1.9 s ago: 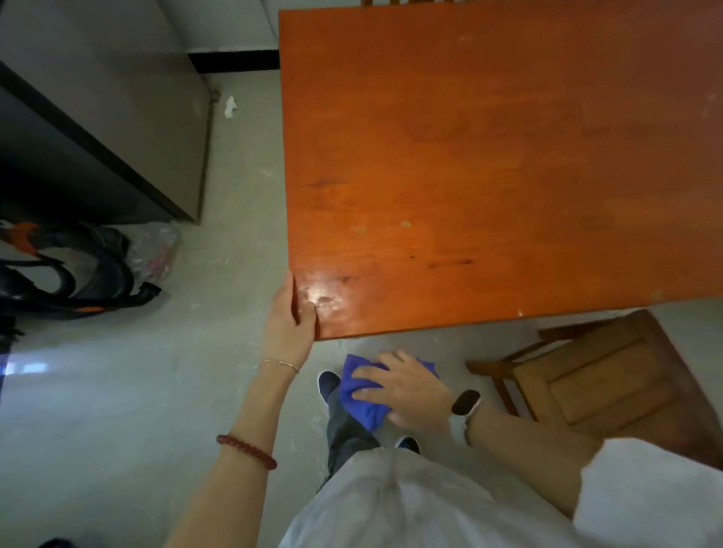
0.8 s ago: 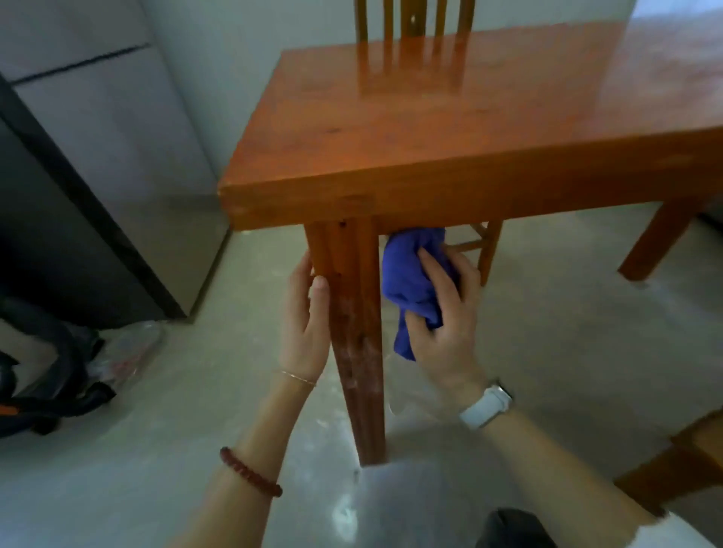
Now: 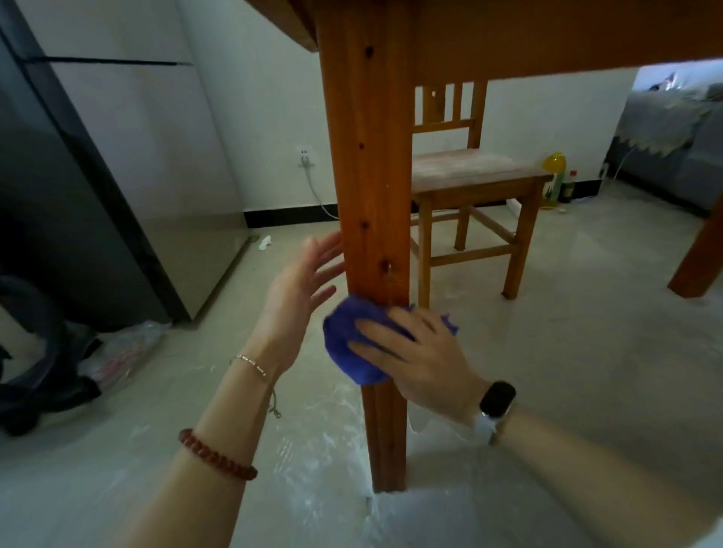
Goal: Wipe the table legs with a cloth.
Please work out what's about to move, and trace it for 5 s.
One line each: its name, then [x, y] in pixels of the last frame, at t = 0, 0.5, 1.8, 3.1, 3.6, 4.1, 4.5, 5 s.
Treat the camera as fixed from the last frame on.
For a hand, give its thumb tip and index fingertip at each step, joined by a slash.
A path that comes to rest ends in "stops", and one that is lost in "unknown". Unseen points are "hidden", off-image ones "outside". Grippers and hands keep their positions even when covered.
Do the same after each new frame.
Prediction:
blue cleaning cloth: [364, 337] [382, 367] [408, 281] [369, 287] [392, 429] [432, 413] [425, 257] [422, 361]
left hand: [318, 234]/[348, 229] [344, 305]/[354, 286] [335, 284]/[349, 265] [308, 283]/[354, 267] [352, 300]/[356, 278] [369, 300]/[356, 282] [360, 219]/[326, 207] [353, 331]/[354, 318]
right hand: [373, 349]/[351, 331] [396, 379]/[377, 353] [400, 245]/[407, 197] [370, 298]/[356, 252] [405, 458]/[376, 435] [424, 393]/[424, 370] [412, 258]/[410, 222] [414, 353]/[424, 321]

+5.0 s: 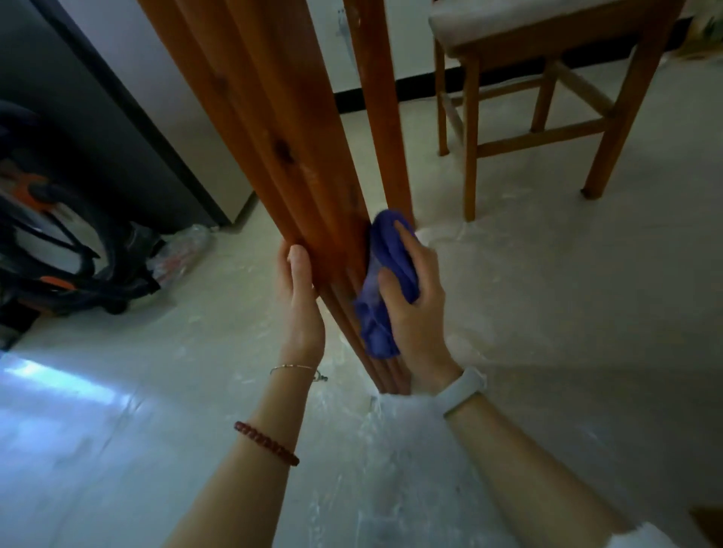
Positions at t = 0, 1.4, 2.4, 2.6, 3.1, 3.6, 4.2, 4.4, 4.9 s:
blue cleaning cloth: [386, 282] [360, 272] [308, 253] outside [229, 297] [238, 257] [223, 181] [207, 185] outside
left hand: [297, 244]/[303, 228] [331, 302]/[327, 241] [272, 195]/[296, 211] [250, 168]/[263, 177] [257, 216]/[277, 219] [235, 231]/[255, 220] [210, 181]/[228, 155] [194, 176]/[209, 156] outside
right hand: [379, 272]/[393, 233] [352, 296]/[329, 277] [296, 303]/[289, 272] [170, 87]/[150, 8] [243, 290]/[223, 243] [249, 252]/[257, 237] [242, 181]/[228, 156] [222, 174]/[221, 150] [175, 142]/[174, 50]

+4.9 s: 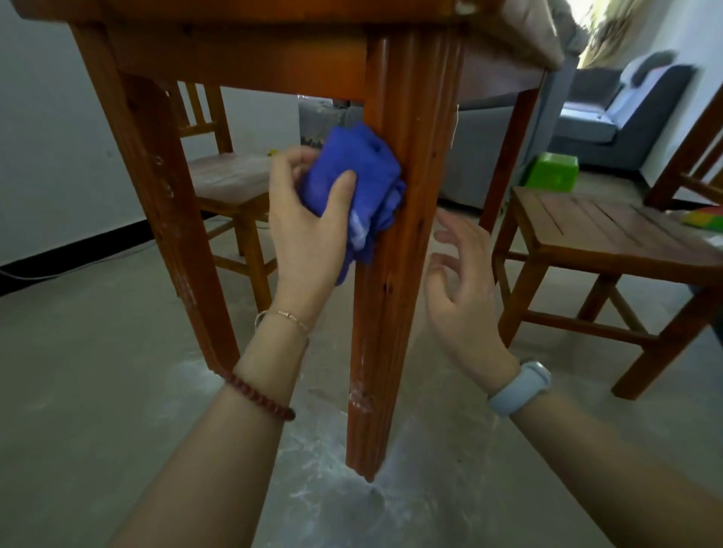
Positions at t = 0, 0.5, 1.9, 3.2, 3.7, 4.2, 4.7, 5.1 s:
blue cleaning cloth: [356, 190] [372, 255] [370, 370] [362, 328] [352, 427] [361, 479] [374, 501] [364, 512]
left hand: [347, 170]/[322, 153] [358, 238]/[352, 229] [362, 364]/[359, 358] [354, 318]/[351, 307] [346, 417]/[344, 412] [350, 462]/[350, 460] [363, 468]/[359, 468] [355, 469]/[352, 472]
right hand: [431, 259]/[435, 211] [402, 322]/[415, 269] [395, 384]/[402, 343] [398, 378]/[401, 336] [390, 398]/[399, 356] [402, 416]/[396, 374] [430, 452]/[418, 416] [357, 491]/[365, 456]

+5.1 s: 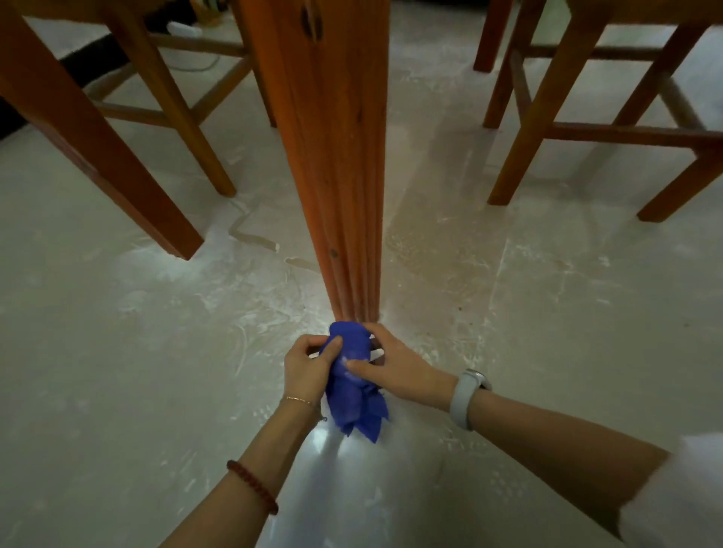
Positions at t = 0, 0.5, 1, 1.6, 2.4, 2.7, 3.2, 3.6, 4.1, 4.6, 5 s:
blue cleaning cloth: [354, 379] [345, 370] [358, 339] [323, 355] [262, 193] [235, 37] outside [311, 261] [287, 230] [278, 167] [299, 292]
left hand: [339, 338]/[335, 341] [329, 342]/[325, 315] [327, 302]/[300, 267] [297, 357]/[294, 319] [260, 165]/[267, 153] outside outside [314, 241]/[330, 229] [297, 211]/[305, 189] [293, 150]/[289, 140] [326, 289]/[322, 276]
right hand: [342, 361]/[350, 323] [358, 334]/[359, 304] [382, 307]/[378, 300] [325, 325]/[329, 323] [307, 236]/[312, 214] [321, 132]/[379, 79] [289, 135]/[358, 59] [320, 228]/[372, 191] [336, 263]/[376, 229] [339, 253]/[367, 221] [342, 270]/[355, 238]

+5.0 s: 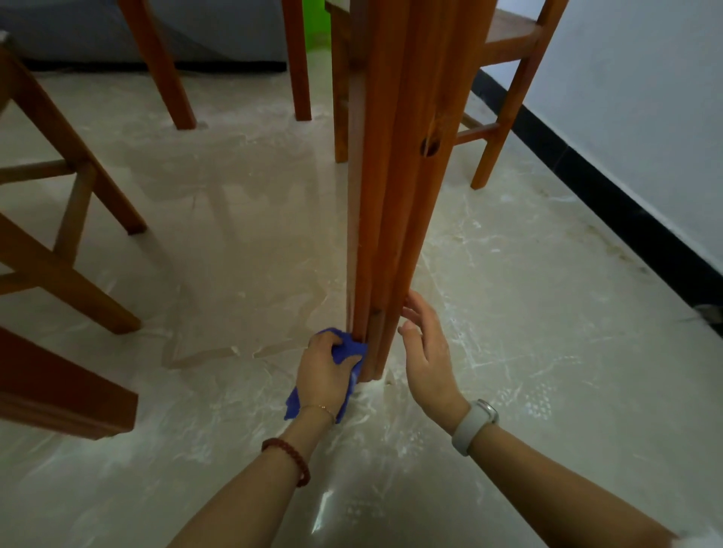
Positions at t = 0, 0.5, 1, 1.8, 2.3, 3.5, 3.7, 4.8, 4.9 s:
blue cleaning cloth: [337, 367] [266, 401] [60, 391] outside outside hidden outside outside outside
left hand: [357, 349]/[351, 340] [263, 370]/[244, 355] outside outside outside unknown
right hand: [405, 318]/[403, 287] [283, 398]/[287, 354] [65, 393]/[33, 316] outside outside unknown

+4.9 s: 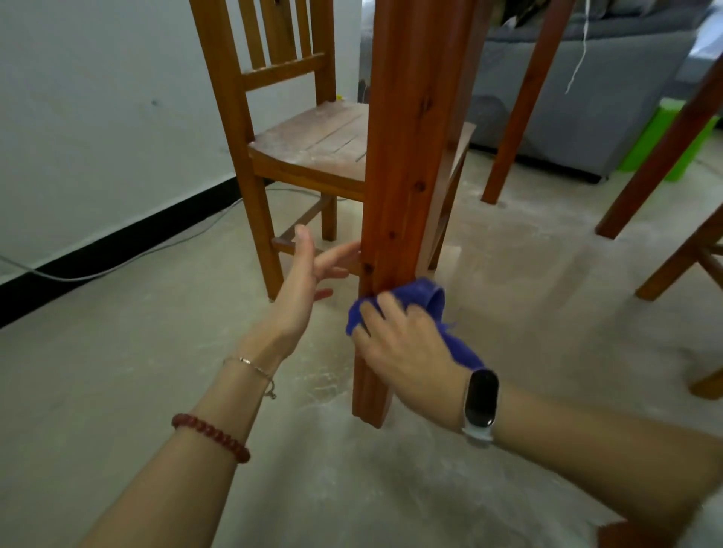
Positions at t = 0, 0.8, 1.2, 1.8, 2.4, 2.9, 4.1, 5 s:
blue cleaning cloth: [409, 311] [450, 214] [400, 291] [382, 335] [397, 324] [394, 373] [388, 479] [373, 449]
left hand: [304, 224]/[365, 238] [338, 206]/[371, 199] [379, 267]/[372, 242] [381, 265]/[382, 258] [396, 262]/[392, 254] [385, 316]/[387, 313] [356, 410]/[338, 398] [368, 415]/[357, 407]
right hand: [380, 338]/[363, 317] [436, 253]/[411, 210] [414, 327]/[401, 269] [401, 296]/[408, 297] [434, 270]/[432, 257] [421, 326]/[416, 312] [386, 448]/[389, 435] [416, 417]/[406, 409]

